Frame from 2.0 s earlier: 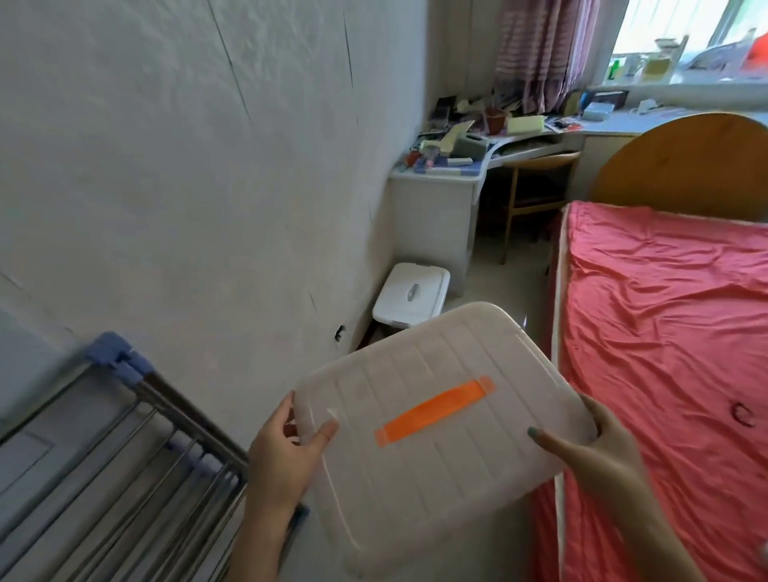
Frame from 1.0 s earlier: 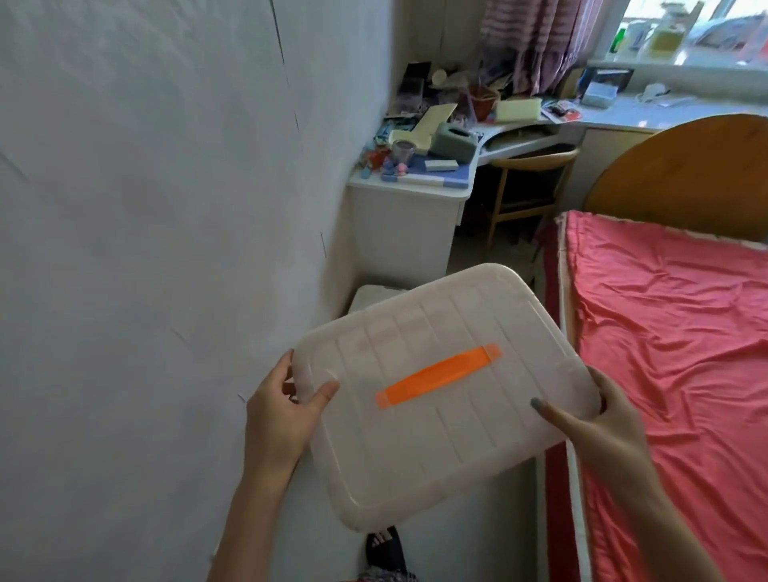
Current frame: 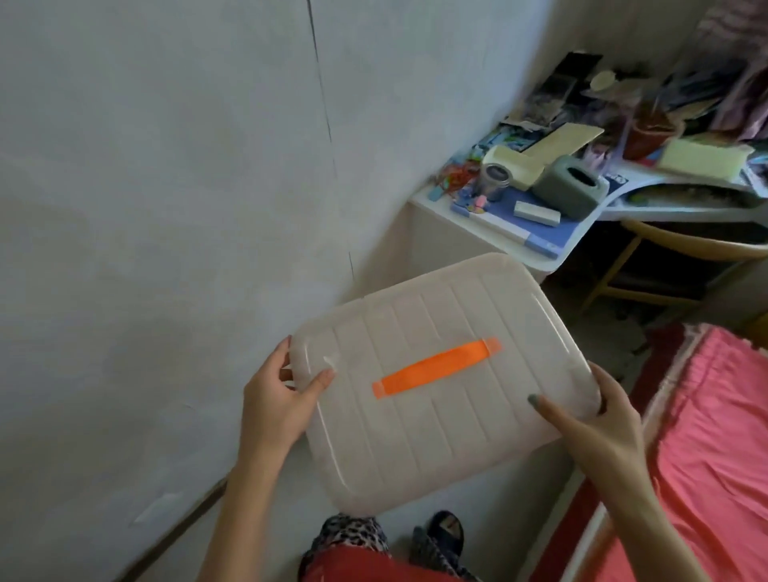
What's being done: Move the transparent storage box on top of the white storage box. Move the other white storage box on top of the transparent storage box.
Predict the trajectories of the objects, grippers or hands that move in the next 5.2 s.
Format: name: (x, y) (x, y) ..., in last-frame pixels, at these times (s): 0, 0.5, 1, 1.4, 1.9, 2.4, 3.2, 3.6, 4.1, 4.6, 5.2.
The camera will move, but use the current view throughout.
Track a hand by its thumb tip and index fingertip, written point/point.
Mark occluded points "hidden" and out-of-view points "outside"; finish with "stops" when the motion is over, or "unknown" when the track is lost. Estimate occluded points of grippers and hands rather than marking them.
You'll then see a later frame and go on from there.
transparent storage box with orange handle: (438, 374) (427, 316) (410, 293) (408, 310) (406, 332) (402, 344) stops
left hand: (331, 372)/(301, 336) (335, 327)/(301, 305) (337, 312)/(299, 299) (355, 333)/(325, 329) (371, 357)/(343, 358) (368, 364)/(347, 365) (363, 364)/(343, 363) (362, 361)/(338, 359) (359, 325)/(332, 318) (360, 269)/(317, 255) (286, 299)/(204, 291)
right hand: (531, 397)/(571, 360) (505, 318)/(537, 290) (470, 287)/(497, 263) (457, 302)/(473, 283) (445, 322)/(456, 306) (439, 336)/(448, 319) (438, 342)/(444, 326) (436, 338)/(438, 323) (418, 301)/(410, 279) (403, 242)/(386, 210) (344, 202)/(301, 152)

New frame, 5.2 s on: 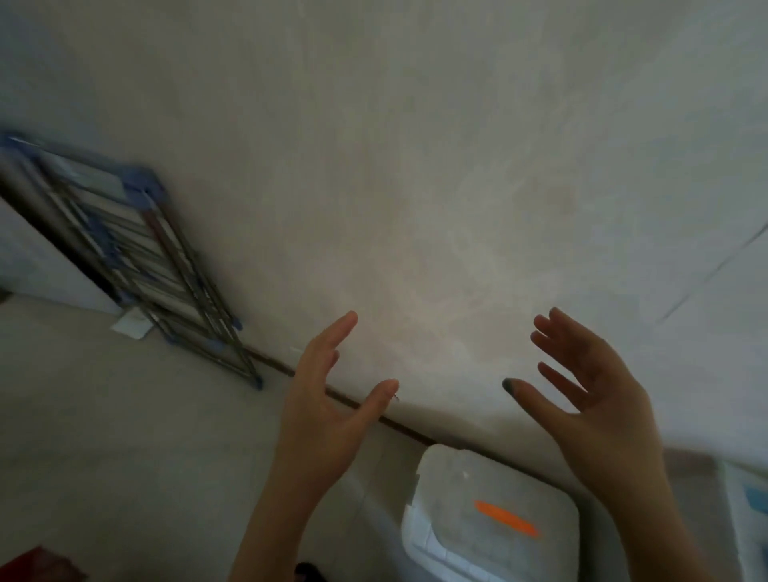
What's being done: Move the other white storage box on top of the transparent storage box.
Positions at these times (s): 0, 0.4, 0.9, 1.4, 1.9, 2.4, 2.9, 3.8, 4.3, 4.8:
left hand: (387, 383)/(355, 316) (117, 351)/(80, 301) outside outside outside outside outside unknown
right hand: (513, 392)/(546, 313) (230, 333)/(263, 258) outside/(2, 245) outside outside outside outside outside unknown

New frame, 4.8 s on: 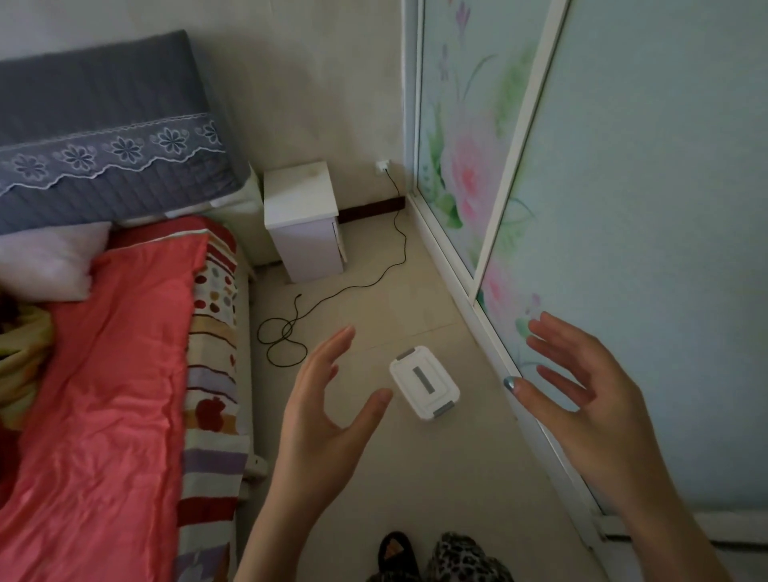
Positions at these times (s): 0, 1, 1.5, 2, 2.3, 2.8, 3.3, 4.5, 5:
small white storage box with gray handle and latches: (424, 382) (424, 382) (424, 382) (424, 382) (424, 382) (424, 382) (422, 387) (451, 314) (477, 255)
left hand: (385, 393)/(354, 330) (423, 215)/(416, 184) (434, 251)/(432, 230) (416, 302)/(408, 296) (403, 328)/(396, 326) (402, 356)/(395, 349) (412, 367)/(404, 359) (435, 294)/(424, 288) (455, 231)/(442, 228)
right hand: (511, 391)/(532, 322) (482, 223)/(504, 194) (477, 277)/(505, 276) (456, 330)/(481, 344) (449, 362)/(466, 383) (444, 388)/(460, 410) (436, 396)/(446, 413) (472, 324)/(482, 344) (507, 264)/(534, 284)

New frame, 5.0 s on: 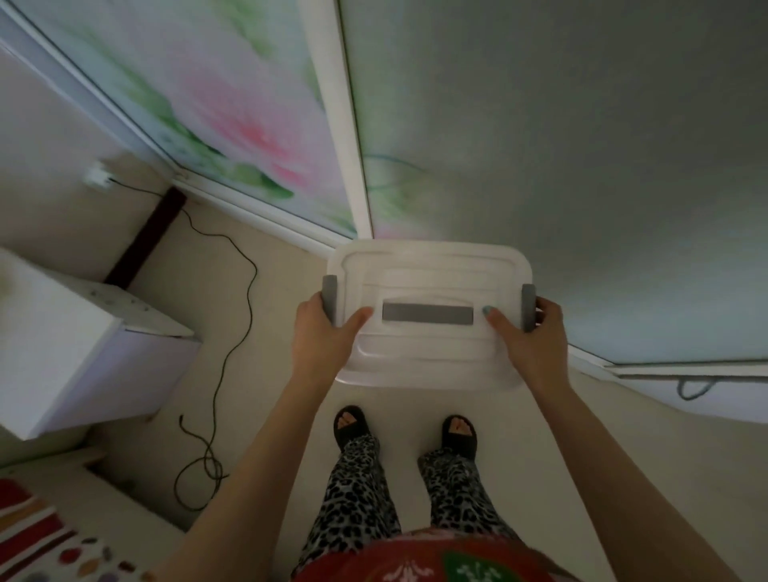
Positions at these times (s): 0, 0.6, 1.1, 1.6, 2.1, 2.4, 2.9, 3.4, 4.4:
small white storage box with gray handle and latches: (427, 314) (469, 287) (574, 303) outside outside outside hidden hidden hidden
left hand: (368, 306)/(336, 302) (367, 268)/(327, 253) (469, 242)/(428, 215) outside outside unknown
right hand: (488, 306)/(528, 297) (582, 285)/(639, 265) (721, 343)/outside outside outside unknown

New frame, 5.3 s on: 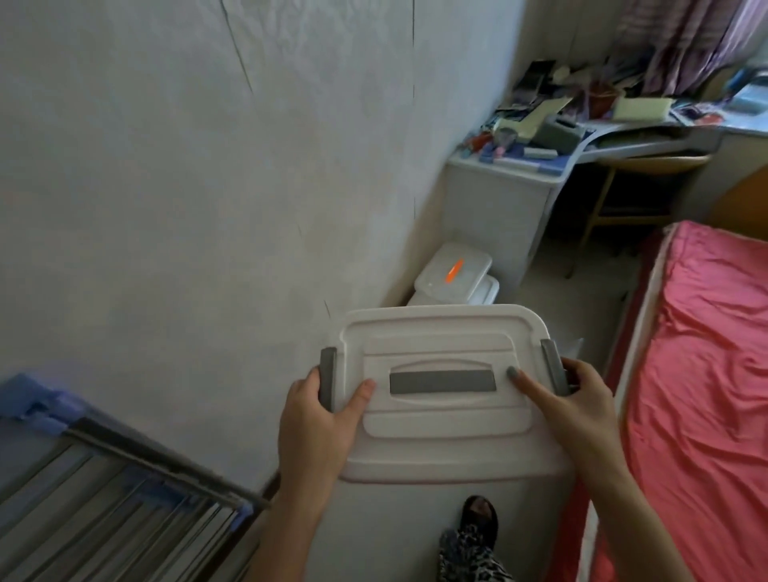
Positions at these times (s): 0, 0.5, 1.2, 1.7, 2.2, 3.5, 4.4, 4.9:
small white storage box with gray handle and latches: (443, 386) (529, 266) (557, 181) (525, 160) (495, 165) (454, 242) (453, 255) (453, 259)
left hand: (368, 380)/(342, 378) (482, 246)/(458, 255) (526, 163)/(507, 170) (501, 147)/(478, 161) (486, 157)/(475, 174) (445, 239)/(437, 253) (445, 253)/(437, 267) (435, 270)/(434, 280)
right hand: (513, 371)/(546, 353) (594, 239)/(618, 232) (603, 152)/(622, 147) (558, 125)/(567, 125) (513, 129)/(512, 128) (461, 216)/(462, 212) (460, 230)/(461, 226) (471, 215)/(468, 231)

